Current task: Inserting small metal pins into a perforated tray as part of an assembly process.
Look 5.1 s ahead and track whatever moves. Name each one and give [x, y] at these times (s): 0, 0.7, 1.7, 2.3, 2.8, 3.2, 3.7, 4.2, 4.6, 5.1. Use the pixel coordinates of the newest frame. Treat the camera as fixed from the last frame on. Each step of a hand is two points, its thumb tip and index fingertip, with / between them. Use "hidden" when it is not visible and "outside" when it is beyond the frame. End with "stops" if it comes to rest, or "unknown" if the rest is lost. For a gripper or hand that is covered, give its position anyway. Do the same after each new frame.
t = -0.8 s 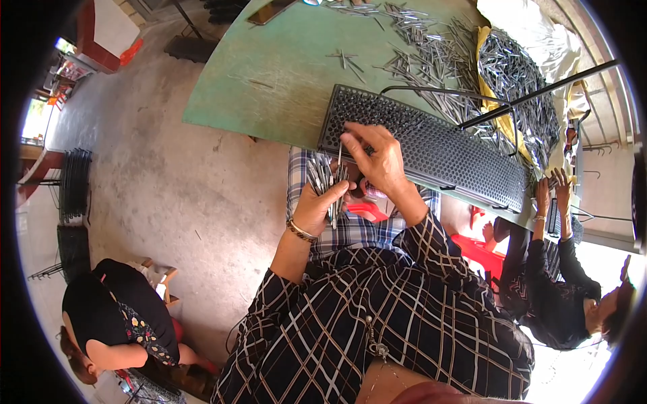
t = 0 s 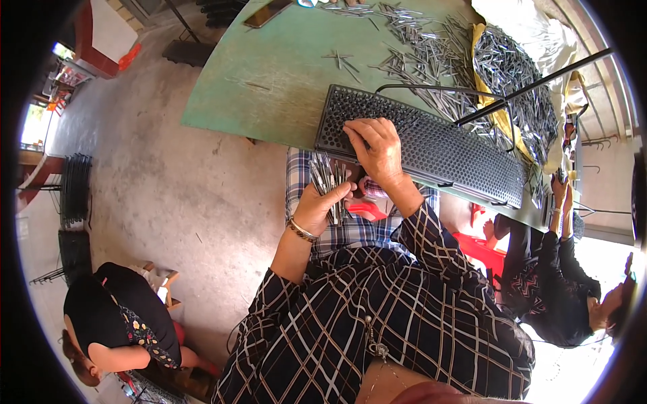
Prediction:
bundle of metal pins: [330, 181] [329, 167] [353, 186] [347, 185] [348, 185] [352, 183] stops
few thin metal pins: hidden hidden hidden hidden hidden [366, 150] [381, 134] hidden hidden hidden
left hand: [346, 184]/[349, 175] [355, 165]/[343, 148] [370, 200]/[375, 191] [364, 198]/[366, 193] [366, 199]/[368, 192] [369, 196]/[372, 180] [368, 197]/[370, 185] [367, 197]/[370, 190] [370, 198]/[371, 192] [371, 195]/[376, 187]
right hand: [352, 131]/[352, 125] [379, 145]/[343, 140] [371, 125]/[366, 124] [351, 134]/[352, 124] [351, 152]/[353, 147] [369, 133]/[371, 135] [362, 132]/[366, 125] [357, 142]/[359, 130] [356, 139]/[357, 125] [374, 164]/[374, 166]

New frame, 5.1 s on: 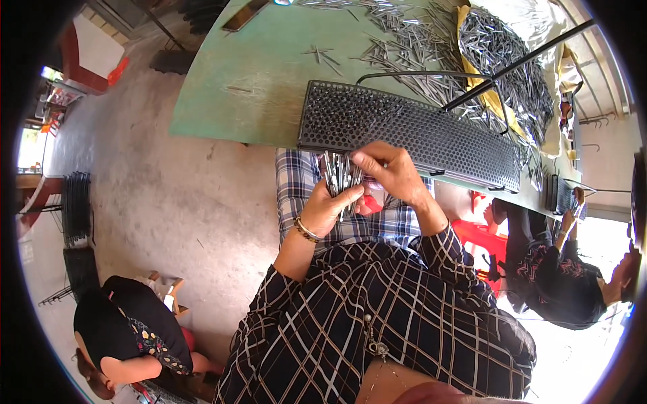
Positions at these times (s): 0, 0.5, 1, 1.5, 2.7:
bundle of metal pins: [342, 177] [341, 176] [330, 182] stops
few thin metal pins: hidden [361, 169] [333, 118] hidden hidden
left hand: [359, 188]/[364, 180] [363, 185]/[366, 176] [347, 190]/[347, 178] [343, 191]/[344, 180] [344, 191]/[348, 183]
right hand: [359, 157]/[360, 159] [364, 152]/[360, 162] [329, 123]/[332, 117] [314, 126]/[318, 118] [346, 115]/[347, 109]

